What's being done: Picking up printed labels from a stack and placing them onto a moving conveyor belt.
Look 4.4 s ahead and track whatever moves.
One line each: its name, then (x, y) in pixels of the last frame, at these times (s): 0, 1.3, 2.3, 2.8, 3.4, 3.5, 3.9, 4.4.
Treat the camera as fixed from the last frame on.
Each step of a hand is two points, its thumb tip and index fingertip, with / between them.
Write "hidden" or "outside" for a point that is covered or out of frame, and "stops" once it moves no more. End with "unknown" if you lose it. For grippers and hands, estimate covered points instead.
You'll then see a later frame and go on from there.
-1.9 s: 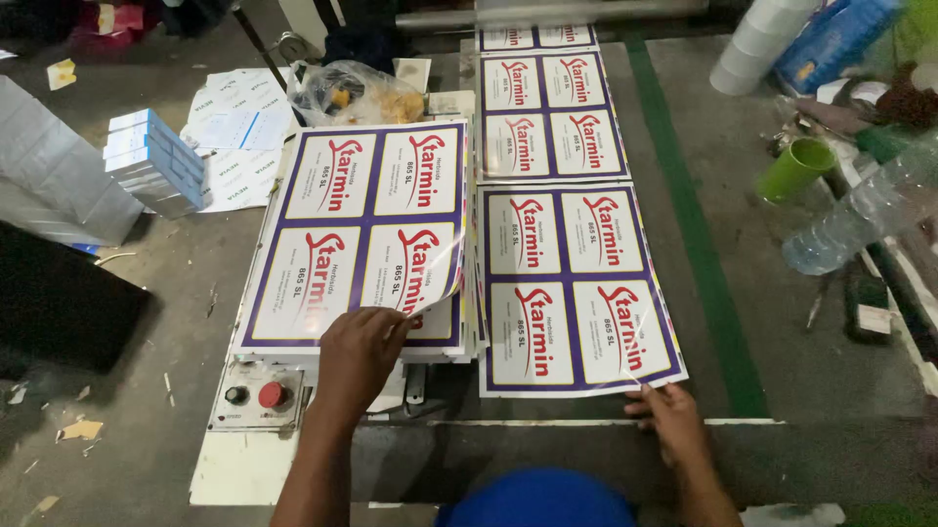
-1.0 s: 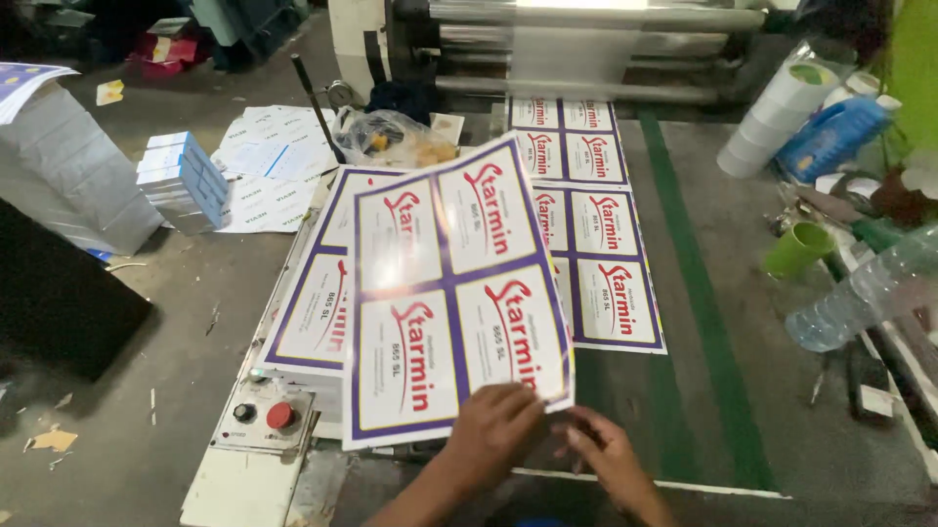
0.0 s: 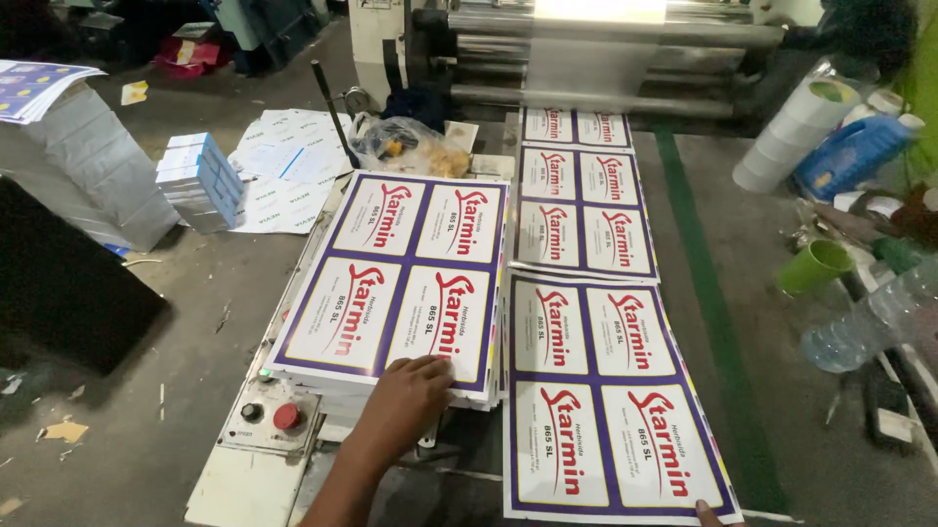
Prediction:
Starmin label sheet: (604, 384) (602, 157) stops
Starmin label sheet: (403, 269) (399, 258) (577, 329) (609, 337) (617, 254) stops
Starmin label sheet: hidden hidden (400, 266) (400, 266) (403, 265) (397, 265) (395, 255) (484, 310)
left hand: (449, 400)/(446, 381) (449, 356)/(447, 353) (470, 415)/(465, 373) (443, 401)/(443, 382) (420, 361)/(413, 359) (411, 349)/(399, 349) (440, 346)/(435, 336) (533, 402)/(528, 401)
right hand: (691, 491)/(692, 465) (611, 417)/(610, 408) (664, 463)/(663, 449) (669, 465)/(662, 463) (651, 408)/(656, 397) (647, 423)/(653, 411) (613, 413)/(607, 398) (546, 412)/(540, 386)

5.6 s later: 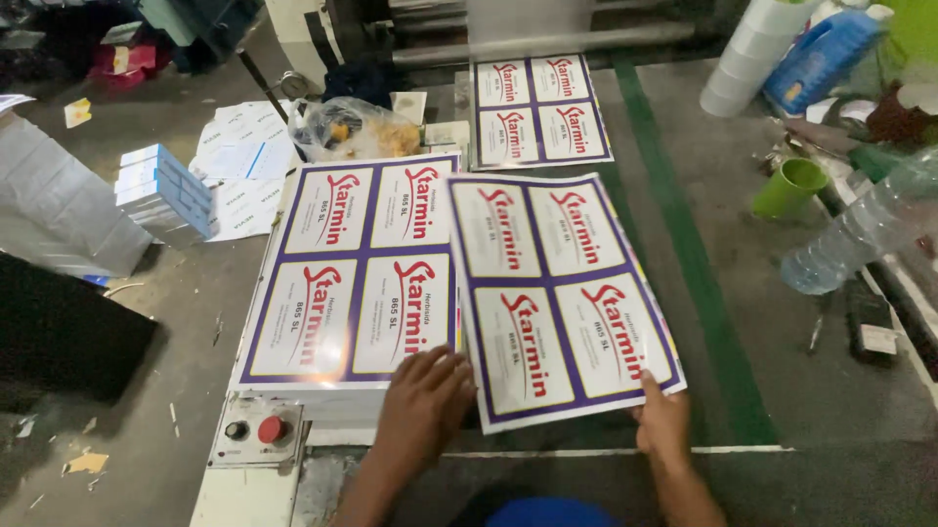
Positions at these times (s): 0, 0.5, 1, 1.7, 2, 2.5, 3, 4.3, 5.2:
Starmin label sheet: (557, 288) (543, 193) (500, 61) (500, 61) (500, 61) (500, 61) (500, 61) hidden hidden
Starmin label sheet: (359, 261) (358, 247) (349, 222) (465, 226) (564, 234) (539, 192) (505, 36) stops
Starmin label sheet: hidden hidden hidden (329, 208) (329, 208) (347, 195) (327, 193) (562, 246) (537, 137)
left hand: (473, 397)/(468, 366) (406, 390)/(406, 370) (376, 342)/(368, 332) (522, 382)/(519, 359) (429, 372)/(415, 337) (400, 354)/(397, 347) (359, 321)/(353, 309) (411, 361)/(411, 344) (448, 340)/(443, 329)
right hand: (643, 371)/(643, 362) (629, 277)/(627, 273) (606, 230)/(615, 228) (595, 361)/(587, 356) (655, 360)/(648, 356) (627, 306)/(622, 303) (609, 298)/(607, 289) (650, 358)/(645, 359) (582, 344)/(578, 330)

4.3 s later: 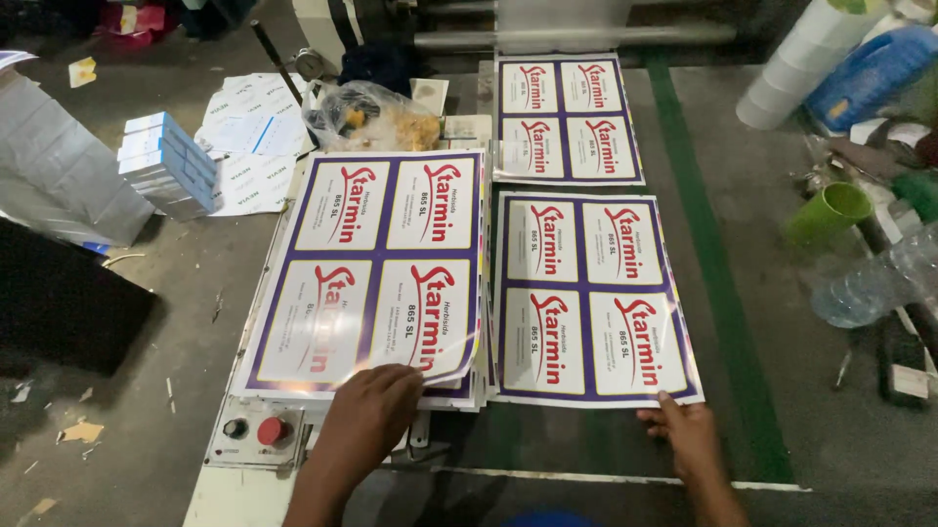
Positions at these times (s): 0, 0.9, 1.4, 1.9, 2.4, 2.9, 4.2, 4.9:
Starmin label sheet: (589, 290) (594, 209) (594, 209) (594, 209) (594, 209) (594, 209) (594, 209) hidden
Starmin label sheet: (375, 261) (388, 272) (528, 374) (615, 338) (596, 293) (565, 106) stops
Starmin label sheet: hidden hidden (355, 293) (355, 293) (387, 288) (331, 365) (596, 327) (571, 149)
Starmin label sheet: hidden hidden hidden hidden hidden (262, 284) (376, 270) (359, 273)
left hand: (416, 398)/(417, 380) (458, 383)/(454, 373) (505, 428)/(502, 401) (412, 413)/(411, 393) (388, 384)/(384, 378) (491, 413)/(482, 413) (408, 397)/(407, 390) (401, 385)/(396, 377)
right hand: (662, 393)/(656, 393) (594, 379)/(589, 362) (616, 410)/(605, 405) (691, 430)/(682, 428) (658, 383)/(652, 378) (592, 401)/(585, 384) (673, 432)/(667, 432) (639, 401)/(633, 387)

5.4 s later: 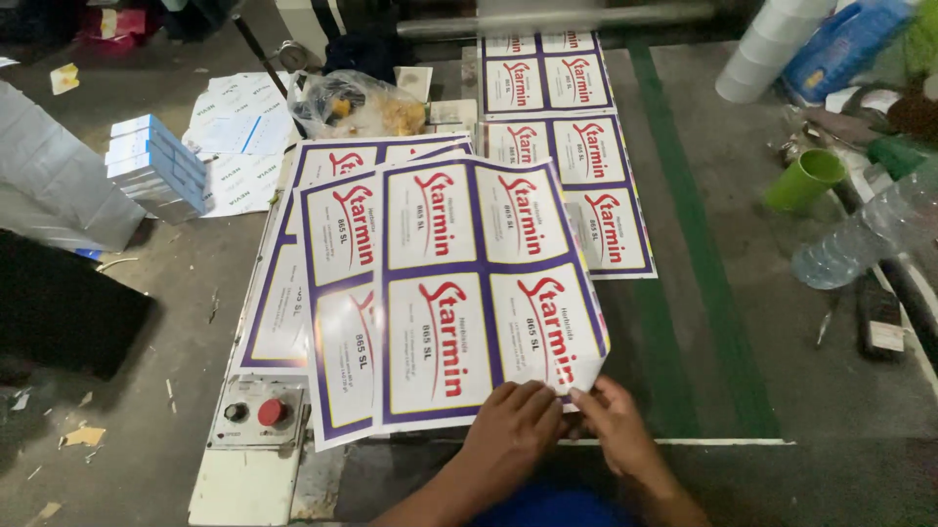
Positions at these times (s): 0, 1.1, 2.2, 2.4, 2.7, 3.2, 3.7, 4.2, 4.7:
Starmin label sheet: (484, 278) (582, 289) (567, 198) stops
Starmin label sheet: (344, 293) (382, 255) (479, 307) (522, 320) (595, 331) (596, 322) (578, 271) (552, 55) (552, 55)
Starmin label sheet: (281, 278) (281, 278) (281, 278) (281, 278) (281, 278) (373, 258) (359, 264) (417, 317) (505, 319)
left hand: (557, 429)/(553, 407) (413, 376)/(413, 360) (525, 427)/(518, 400) (453, 387)/(449, 361) (427, 383)/(424, 352) (400, 351)/(395, 345) (399, 355)/(393, 348) (503, 431)/(502, 414) (483, 405)/(483, 388)
right hand: (573, 394)/(564, 382) (646, 396)/(648, 389) (604, 400)/(599, 397) (651, 416)/(645, 414) (693, 433)/(689, 430) (674, 435)/(671, 428) (640, 362)/(635, 355) (581, 406)/(570, 386) (634, 417)/(623, 412)

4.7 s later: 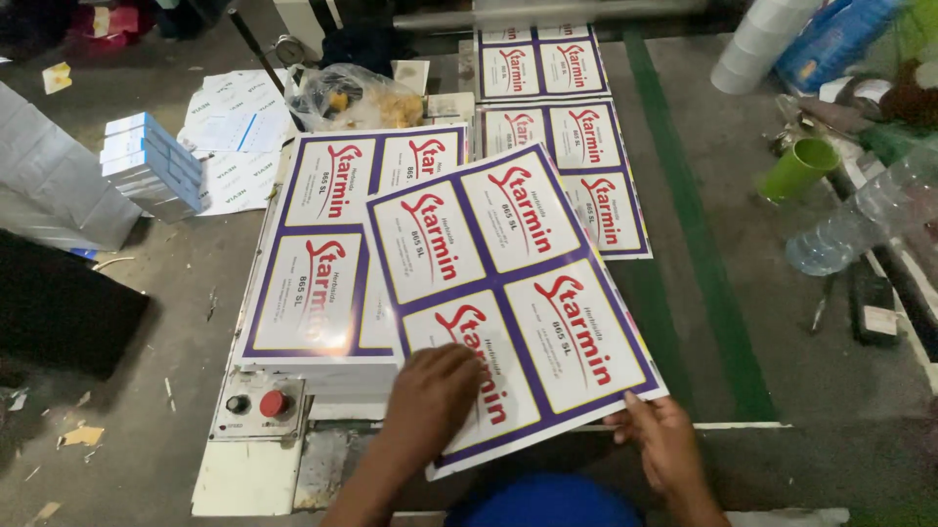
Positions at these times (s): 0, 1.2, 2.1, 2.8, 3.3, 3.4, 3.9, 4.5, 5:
Starmin label sheet: (498, 290) (573, 258) (558, 93) stops
Starmin label sheet: (334, 234) (369, 228) (476, 270) (597, 303) (584, 263) (562, 81) stops
Starmin label sheet: hidden hidden (335, 234) (366, 229) (369, 229) (365, 232) (428, 262) (534, 290) (600, 311)
left hand: (480, 386)/(480, 370) (398, 340)/(393, 336) (503, 387)/(502, 372) (424, 355)/(421, 340) (398, 324)/(387, 323) (376, 310)/(367, 308) (509, 382)/(504, 375) (459, 368)/(453, 344) (417, 360)/(415, 341)
right hand: (628, 399)/(617, 396) (651, 358)/(646, 356) (613, 392)/(603, 390) (687, 435)/(681, 427) (653, 376)/(649, 373) (658, 377)/(657, 370) (586, 389)/(577, 369) (653, 403)/(643, 405) (704, 429)/(698, 426)

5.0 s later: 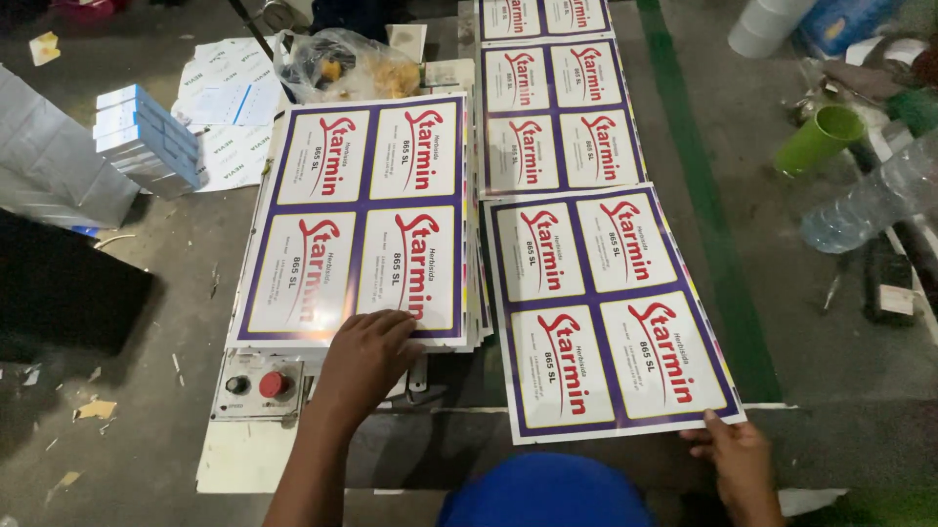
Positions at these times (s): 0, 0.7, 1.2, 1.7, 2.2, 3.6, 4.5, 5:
Starmin label sheet: (601, 303) (535, 25) stops
Starmin label sheet: (362, 214) (362, 221) (344, 212) (446, 270) (578, 289) (551, 113) stops
Starmin label sheet: hidden hidden (421, 263) (421, 263) (421, 263) (430, 255) (596, 299) (581, 270)
Starmin label sheet: hidden hidden hidden hidden hidden (287, 223) (287, 223) (362, 216)
left hand: (415, 348)/(413, 328) (385, 314)/(376, 313) (356, 293)/(350, 285) (551, 402)/(550, 374) (445, 361)/(426, 319) (515, 393)/(514, 382) (426, 344)/(422, 328) (392, 302)/(383, 302)
right hand: (708, 413)/(702, 409) (664, 358)/(662, 352) (641, 361)/(641, 342) (561, 376)/(548, 372) (689, 398)/(682, 393) (570, 380)/(559, 358) (702, 414)/(697, 409) (667, 374)/(663, 370)

